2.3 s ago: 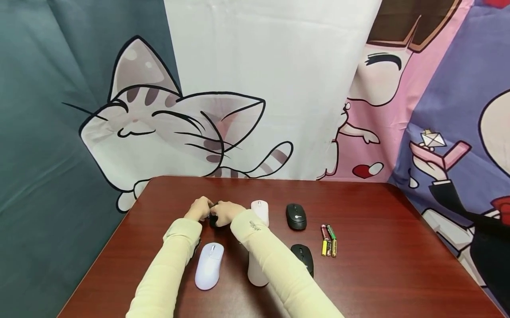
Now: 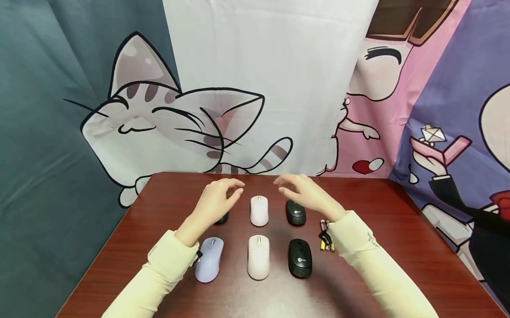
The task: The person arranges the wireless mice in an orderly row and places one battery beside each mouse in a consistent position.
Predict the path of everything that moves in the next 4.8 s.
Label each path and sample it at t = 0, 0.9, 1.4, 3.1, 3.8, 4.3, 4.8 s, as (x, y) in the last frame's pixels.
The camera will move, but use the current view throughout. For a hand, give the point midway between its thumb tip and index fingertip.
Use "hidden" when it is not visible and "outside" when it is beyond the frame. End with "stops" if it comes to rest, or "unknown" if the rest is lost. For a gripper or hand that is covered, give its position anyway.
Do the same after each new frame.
yellow battery: (323, 245) (323, 245) (323, 245) hidden hidden hidden (294, 212)
left hand: (242, 189) (284, 207) (314, 232) unknown
right hand: (276, 188) (324, 195) (345, 196) (358, 200) (350, 199) (342, 196) (329, 194)

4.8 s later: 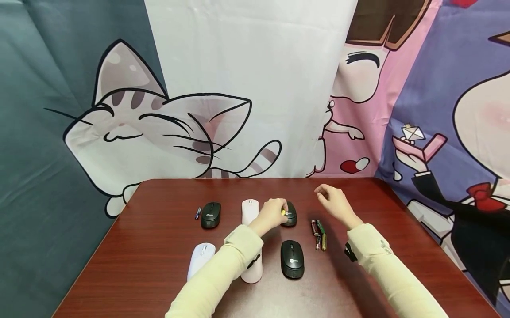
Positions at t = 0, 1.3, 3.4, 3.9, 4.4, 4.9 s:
yellow battery: (284, 213) (249, 203) hidden hidden hidden hidden
left hand: (286, 216) (249, 204) (240, 203) stops
right hand: (318, 194) (270, 201) (246, 214) stops

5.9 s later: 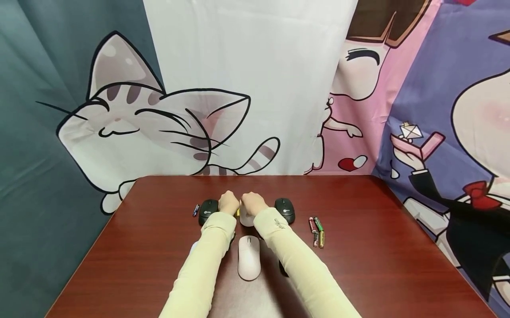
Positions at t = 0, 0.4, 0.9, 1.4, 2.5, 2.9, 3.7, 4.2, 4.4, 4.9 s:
left hand: (235, 202) (234, 199) (236, 202) (252, 202) (299, 224) (312, 226) stops
right hand: (245, 212) (242, 211) (243, 206) (257, 195) (306, 195) (318, 198) (334, 197) (330, 196) stops

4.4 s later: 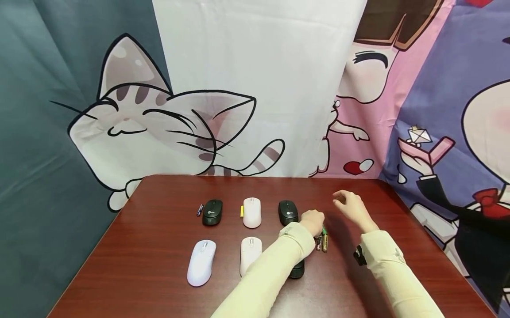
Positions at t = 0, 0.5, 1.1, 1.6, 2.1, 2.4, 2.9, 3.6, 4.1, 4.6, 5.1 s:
pink-red battery: hidden hidden (299, 211) (280, 205) (273, 206) (271, 208) (272, 209) hidden hidden hidden hidden
left hand: (317, 231) (318, 230) (299, 217) (280, 209) (273, 210) (271, 212) (270, 213) (276, 212) (278, 212) (279, 213) (275, 210)
right hand: (334, 199) (334, 197) (327, 197) (316, 196) (292, 202) (284, 209) (283, 212) (285, 211) (283, 212) (285, 211) (281, 204)

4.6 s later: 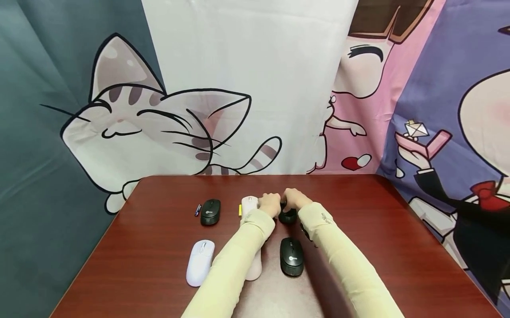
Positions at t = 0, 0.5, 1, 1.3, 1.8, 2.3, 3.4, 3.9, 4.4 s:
left hand: (277, 211) (273, 208) (272, 200) (278, 200) (293, 206) (312, 229) (323, 240) unknown
right hand: (283, 209) (279, 202) (284, 194) (290, 189) (303, 192) (315, 201) (341, 214) (338, 211) (334, 211)

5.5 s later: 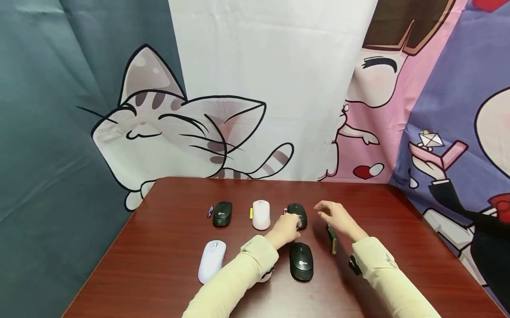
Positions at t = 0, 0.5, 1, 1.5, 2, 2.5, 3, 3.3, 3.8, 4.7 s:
black and silver battery: (297, 226) (287, 226) (267, 226) (252, 230) (234, 231) (215, 231) (198, 241) (197, 247) (198, 251) hidden
left hand: (299, 232) (288, 231) (269, 227) (254, 232) (235, 233) (214, 234) (196, 245) (195, 252) (197, 256) (197, 259)
right hand: (317, 212) (299, 208) (278, 212) (260, 214) (237, 226) (215, 243) (204, 263) stops

